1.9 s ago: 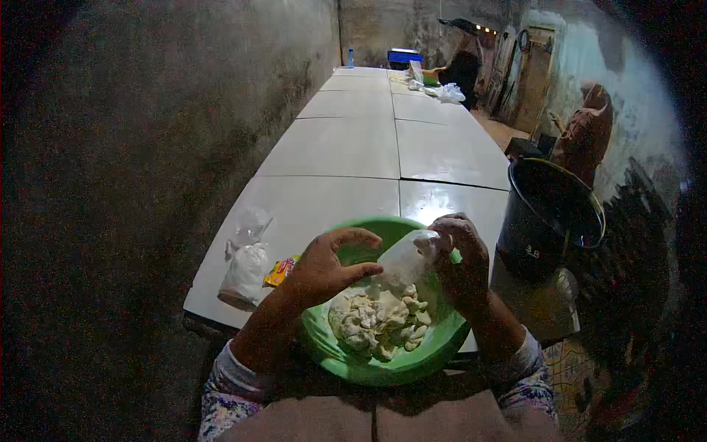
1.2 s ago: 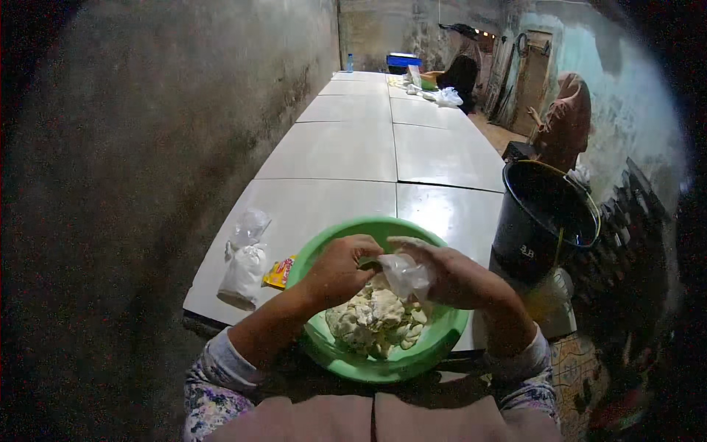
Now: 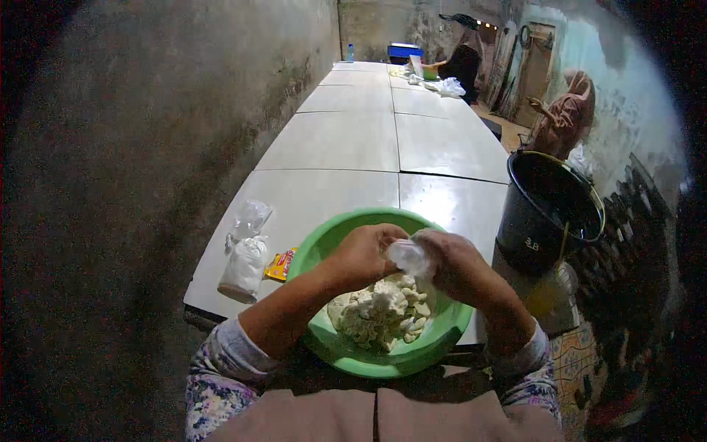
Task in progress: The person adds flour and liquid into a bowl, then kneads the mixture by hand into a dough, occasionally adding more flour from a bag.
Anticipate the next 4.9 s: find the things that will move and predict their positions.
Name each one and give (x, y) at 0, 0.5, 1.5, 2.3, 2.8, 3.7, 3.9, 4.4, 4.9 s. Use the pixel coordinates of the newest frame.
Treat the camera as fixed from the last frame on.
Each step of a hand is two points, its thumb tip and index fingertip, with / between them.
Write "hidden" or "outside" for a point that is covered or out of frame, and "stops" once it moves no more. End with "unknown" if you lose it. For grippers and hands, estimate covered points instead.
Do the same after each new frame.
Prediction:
clear plastic bag of flour: (410, 257) (422, 237) (359, 234) (268, 227) (271, 221) stops
yellow seasoning sachet: (282, 264) (282, 264) (282, 264) (282, 264) (282, 264) (316, 223) (382, 253) (395, 253) (392, 252)
left hand: (404, 263)/(409, 246) (396, 238)/(389, 206) (357, 178)/(344, 157) (251, 200)/(242, 194) (277, 264)/(254, 241) (286, 224)/(284, 209) (357, 244)/(357, 243) (359, 251)/(362, 227) (372, 263)/(376, 252)
right hand: (416, 270)/(413, 240) (424, 247)/(426, 215) (432, 266)/(435, 250) (429, 274)/(430, 262) (433, 279)/(430, 261) (423, 272)/(420, 261) (427, 241)/(405, 252) (415, 254)/(413, 243) (414, 256)/(410, 246)

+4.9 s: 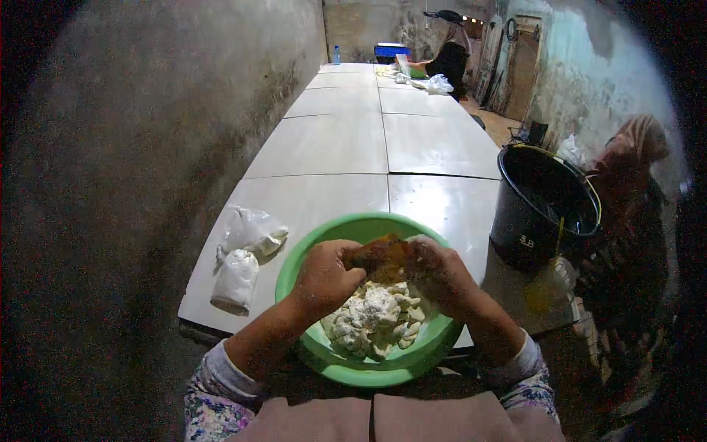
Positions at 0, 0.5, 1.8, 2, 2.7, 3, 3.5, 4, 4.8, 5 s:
yellow seasoning sachet: (382, 256) (394, 249) (327, 213) (248, 224) (252, 257) (262, 254) stops
clear plastic measuring cup: hidden hidden hidden hidden hidden (549, 202) (553, 178) (564, 175) (552, 163) (558, 157)
left hand: (362, 269)/(366, 258) (371, 271)/(370, 226) (281, 224)/(277, 213) (227, 234)/(222, 231) (236, 254)/(230, 254) (235, 262)/(226, 257) (222, 278)/(217, 274) (227, 287)/(224, 285) (226, 294)/(223, 293) (227, 294)/(224, 293)
right hand: (405, 260)/(400, 249) (418, 270)/(415, 246) (440, 281)/(433, 249) (558, 232)/(550, 221) (567, 181)/(558, 185) (562, 168)/(557, 171) (567, 162)/(566, 153) (570, 161)/(571, 155) (568, 153)/(567, 142) (570, 140)/(566, 132)

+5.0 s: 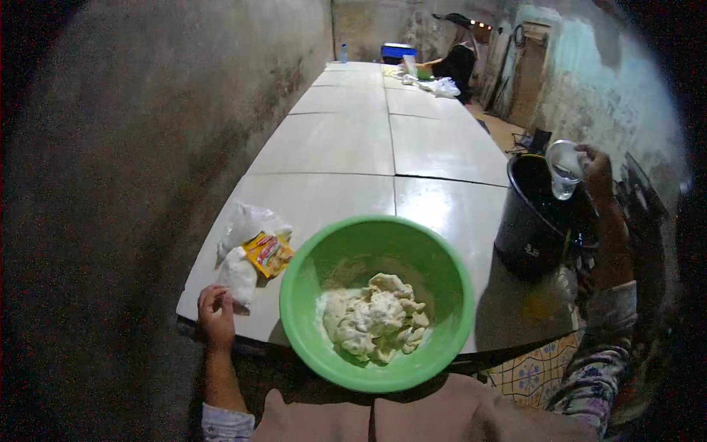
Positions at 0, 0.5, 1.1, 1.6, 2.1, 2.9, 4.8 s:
clear plastic measuring cup: (564, 168) (468, 211) (405, 255) (406, 257) (419, 244) (554, 198) (534, 190)
green plastic mixing bowl: (377, 304) (377, 304) (377, 304) (377, 304) (377, 304) (377, 304) (371, 320)
left hand: (226, 293)/(223, 292) (227, 293)/(222, 289) (228, 293)/(223, 290) (229, 293)/(224, 289) (229, 292)/(225, 289) (247, 279)/(244, 274) (328, 251)/(322, 238)
right hand: (576, 152)/(573, 144) (495, 184)/(485, 168) (420, 245)/(414, 218) (422, 252)/(416, 226) (441, 218)/(435, 200) (569, 178)/(571, 173) (393, 299)/(388, 290)

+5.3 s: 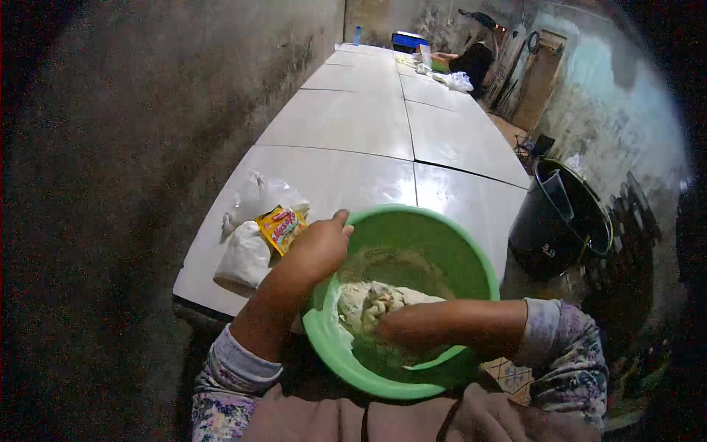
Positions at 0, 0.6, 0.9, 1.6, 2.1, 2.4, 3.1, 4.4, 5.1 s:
green plastic mixing bowl: (401, 301) (401, 306) (402, 299) (400, 304) (408, 308) (413, 310) (409, 313) (411, 310) (404, 304)
lump of pale dough: (386, 313) (397, 324) (415, 312) (404, 309) (404, 321) (400, 313) (386, 324) (429, 333) (380, 311)
right hand: (402, 354)/(388, 351) (366, 321)/(357, 315) (426, 319)/(405, 308) (430, 305)/(406, 282) (405, 338)/(379, 314) (395, 302)/(378, 285) (395, 338)/(386, 331) (435, 349)/(412, 337) (394, 328)/(384, 321)

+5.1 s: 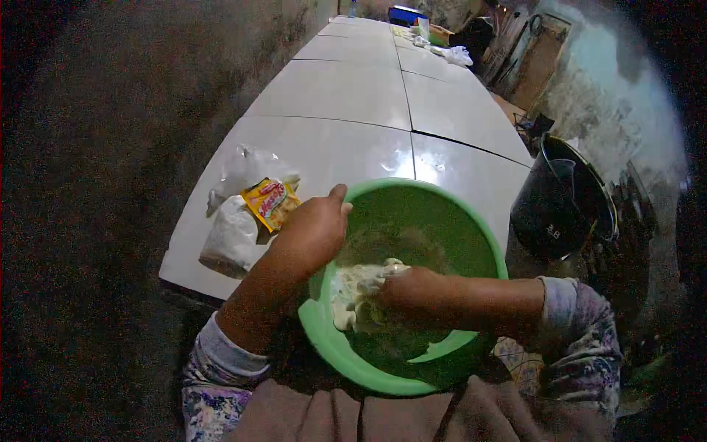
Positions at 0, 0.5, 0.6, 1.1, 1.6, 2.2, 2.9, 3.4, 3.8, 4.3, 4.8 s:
clear plastic bag of flour: (262, 170) (262, 170) (262, 170) (262, 170) (262, 170) (262, 170) (262, 170) (260, 176) (252, 142) (422, 182) (464, 219)
green plastic mixing bowl: (403, 286) (410, 294) (415, 296) (410, 293) (406, 291) (399, 286) (397, 285) (434, 283) stops
lump of pale dough: (376, 293) (394, 283) (398, 282) (401, 299) (377, 323) (384, 291) (405, 302) (425, 298) (425, 291) (451, 303) (451, 303)
left hand: (347, 205)/(338, 190) (342, 204)/(331, 197) (345, 204)/(334, 198) (347, 211)/(338, 195) (347, 212)/(337, 198) (340, 210)/(329, 201) (335, 210)/(325, 202) (251, 172)/(232, 180) (243, 136)/(240, 137) (402, 163)/(404, 148) (333, 243)/(357, 200)
right hand: (390, 309)/(380, 302) (410, 259)/(396, 248) (408, 247)/(398, 241) (422, 321)/(396, 293) (405, 343)/(396, 336) (380, 251)/(383, 246) (416, 315)/(386, 290) (405, 296)/(390, 283) (403, 292)/(389, 272) (430, 246)/(416, 215) (503, 209)/(495, 183)

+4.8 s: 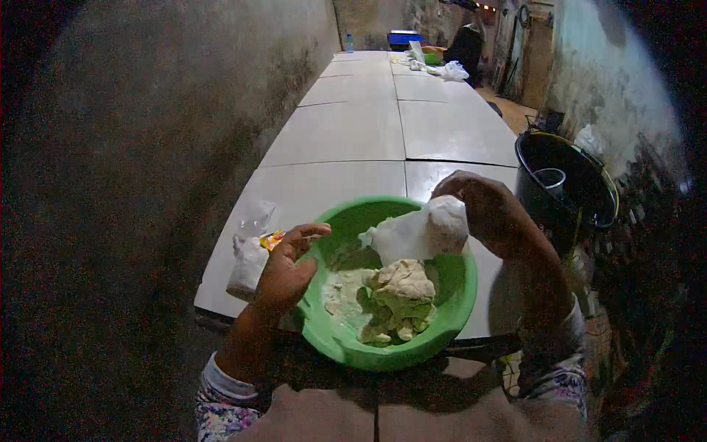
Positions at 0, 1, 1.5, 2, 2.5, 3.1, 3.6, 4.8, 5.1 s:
clear plastic bag of flour: (422, 232) (406, 233) (410, 235) (413, 236) (420, 240) (417, 235) (403, 238) (398, 228) (400, 234)
left hand: (317, 262)/(331, 229) (397, 250)/(395, 219) (389, 230)/(396, 223) (373, 251)/(378, 198) (400, 233)/(382, 220) (394, 212)/(395, 208) (413, 256)/(408, 204) (395, 245)/(401, 228) (399, 243)/(397, 215)
right hand: (452, 217)/(438, 197) (437, 213)/(433, 201) (435, 224)/(439, 209) (419, 223)/(431, 209) (425, 227)/(432, 219) (450, 216)/(460, 200) (412, 229)/(407, 214) (398, 233)/(408, 233) (414, 220)/(423, 212)

